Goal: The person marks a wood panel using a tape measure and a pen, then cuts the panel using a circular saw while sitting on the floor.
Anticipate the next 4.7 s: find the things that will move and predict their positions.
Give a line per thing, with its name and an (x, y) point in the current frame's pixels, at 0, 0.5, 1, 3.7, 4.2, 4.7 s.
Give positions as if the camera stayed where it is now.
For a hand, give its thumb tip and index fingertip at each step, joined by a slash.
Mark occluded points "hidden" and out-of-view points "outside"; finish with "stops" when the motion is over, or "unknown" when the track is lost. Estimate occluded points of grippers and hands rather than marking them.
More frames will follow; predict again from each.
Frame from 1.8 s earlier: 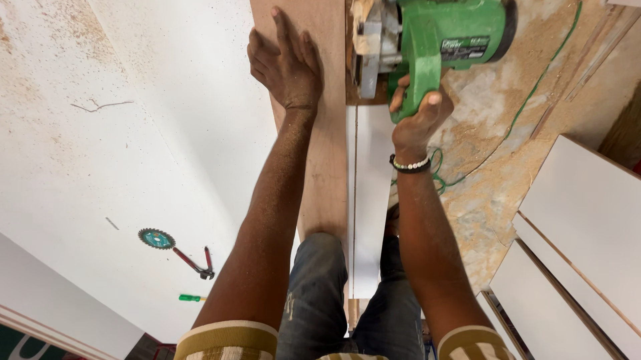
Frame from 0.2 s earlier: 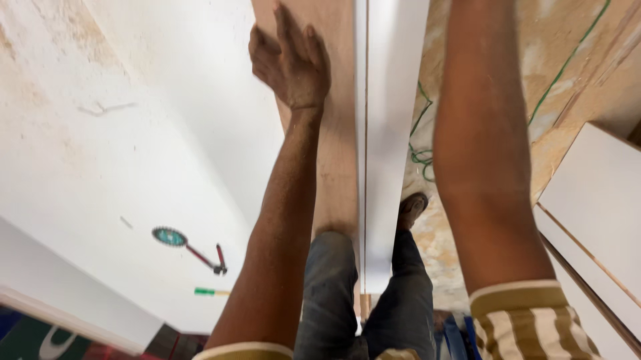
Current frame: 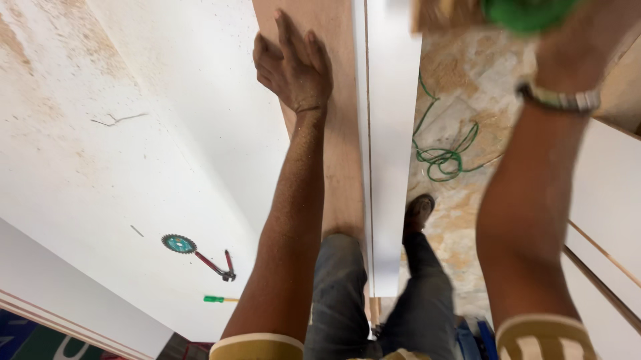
green circular saw: (506, 14) (544, 77) (538, 105) hidden hidden hidden
long brown plywood plank: (339, 125) (339, 125) (339, 125) (337, 213) (334, 206) (342, 250)
left hand: (313, 36)/(278, 15) (312, 80)/(273, 67) (345, 165)/(311, 163) (366, 246)/(327, 265) (339, 231)/(323, 242) (358, 298)/(352, 293)
right hand: outside/(577, 16) (592, 94)/(580, 102) (544, 136)/(533, 130) unknown

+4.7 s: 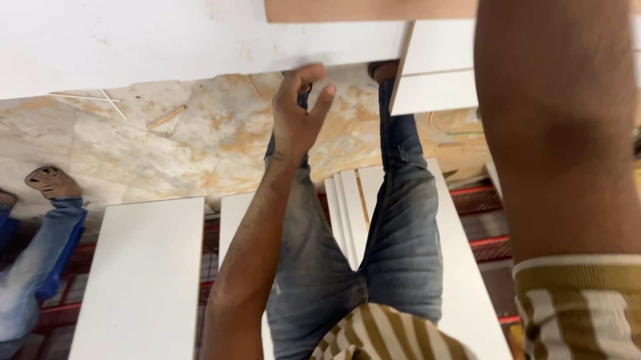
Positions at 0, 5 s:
left hand: (333, 91)/(320, 70) (448, 51)/(447, 50)
right hand: (374, 7)/outside (449, 114)/(445, 120)

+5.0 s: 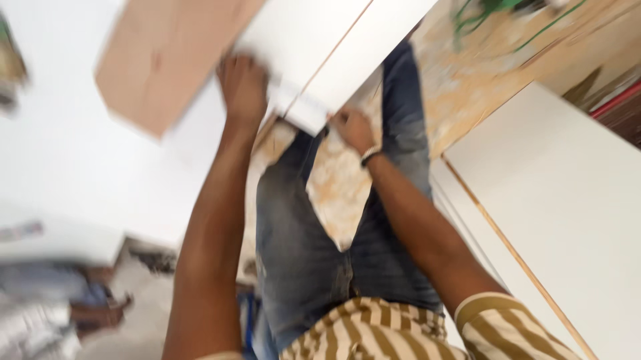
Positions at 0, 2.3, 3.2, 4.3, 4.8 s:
blue tape measure: (250, 70) hidden outside hidden hidden

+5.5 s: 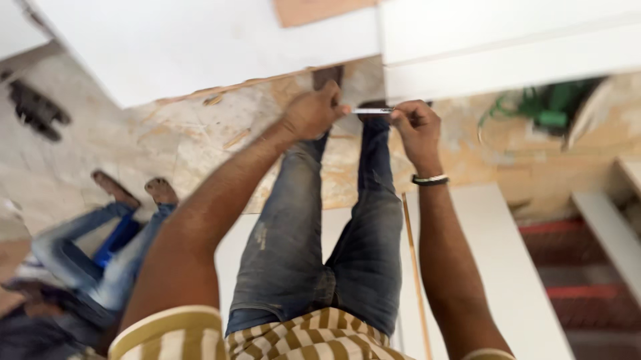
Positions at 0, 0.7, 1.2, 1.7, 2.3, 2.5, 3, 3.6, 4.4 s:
long brown plywood plank: (320, 9) (320, 9) outside outside outside outside (279, 103) (301, 47) outside
blue tape measure: (325, 109) (171, 66) (155, 91) (155, 91) (155, 91) (155, 91) (155, 91) (155, 91) hidden
left hand: (346, 110)/(333, 99) (152, 48)/(158, 60) (159, 10)/(180, 36) (197, 106)/(191, 118) (174, 124)/(185, 130) (169, 120)/(171, 127) (165, 98)/(170, 97) (155, 123)/(166, 134) outside
right hand: (396, 112)/(401, 114) (360, 88)/(359, 89) (389, 58)/(387, 61) outside outside outside (307, 126)/(307, 127) (351, 124)/(347, 125) unknown

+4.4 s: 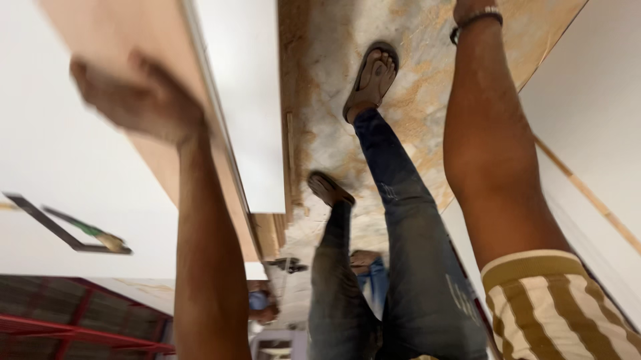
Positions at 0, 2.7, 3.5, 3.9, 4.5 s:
long brown plywood plank: (135, 50) (137, 244) outside outside outside
left hand: (144, 57)/(77, 67) (132, 233)/(65, 193) (45, 286)/(64, 241) (73, 175)/(29, 156) (60, 18)/outside

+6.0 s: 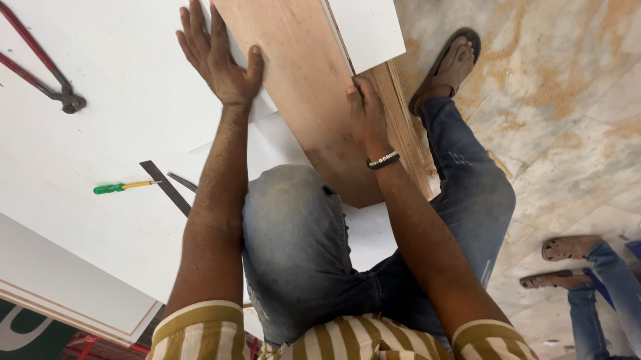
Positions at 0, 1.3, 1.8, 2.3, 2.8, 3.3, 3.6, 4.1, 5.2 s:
long brown plywood plank: (290, 65) (287, 54) outside outside outside outside outside outside (309, 38)
left hand: (257, 41)/(215, 3) (257, 44)/(215, 10) (253, 29)/outside outside outside outside outside outside (274, 11)/outside
right hand: (350, 86)/(351, 81) (353, 84)/(353, 78) (347, 74)/(348, 68) (348, 66)/(347, 64) (356, 66)/(355, 64) (350, 68)/(349, 67) (356, 68)/(356, 66) (359, 74)/(358, 73) (361, 77)/(361, 76)

